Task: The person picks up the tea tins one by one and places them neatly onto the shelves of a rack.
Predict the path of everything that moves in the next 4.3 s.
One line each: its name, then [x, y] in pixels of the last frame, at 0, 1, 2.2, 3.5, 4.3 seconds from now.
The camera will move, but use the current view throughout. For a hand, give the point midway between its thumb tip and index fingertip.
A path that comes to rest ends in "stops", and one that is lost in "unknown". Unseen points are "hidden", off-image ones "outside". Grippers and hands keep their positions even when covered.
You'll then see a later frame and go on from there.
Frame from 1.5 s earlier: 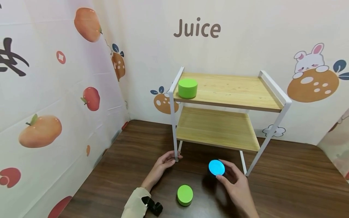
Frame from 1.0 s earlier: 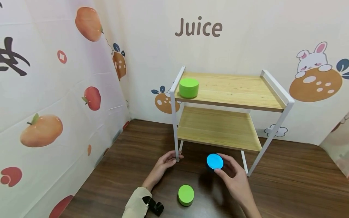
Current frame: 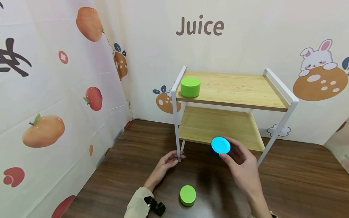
blue round tea tin: [220, 147] [222, 126] [226, 106] [228, 89] [226, 90]
right hand: [223, 147] [225, 125] [231, 102] [230, 84] [231, 86]

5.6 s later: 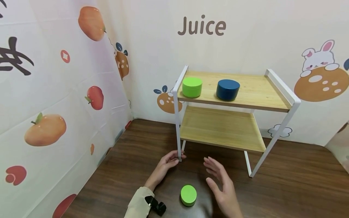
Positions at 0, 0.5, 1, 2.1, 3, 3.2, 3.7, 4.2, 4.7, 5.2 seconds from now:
right hand: [209, 169] [203, 177] [195, 184] [190, 192] [188, 195] stops

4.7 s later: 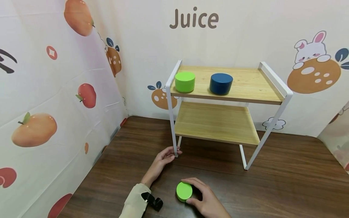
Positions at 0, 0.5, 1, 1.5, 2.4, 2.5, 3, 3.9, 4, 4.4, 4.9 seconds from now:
green round tea tin: [184, 191] [184, 191] [184, 191] [185, 191] [185, 190] [186, 190] [187, 188] [190, 186] [191, 185] [196, 180] [209, 164]
right hand: [183, 191] [183, 191] [183, 191] [183, 191] [184, 190] [184, 190] [186, 189] [190, 186] [191, 185] [196, 180] [210, 164]

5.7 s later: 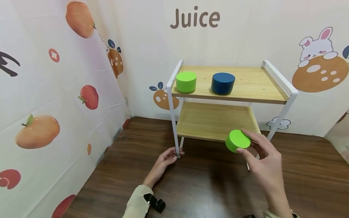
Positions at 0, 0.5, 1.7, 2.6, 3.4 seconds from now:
green round tea tin: [238, 141] [250, 128] [266, 85] stops
right hand: [241, 141] [254, 128] [269, 80] [269, 79] [275, 87]

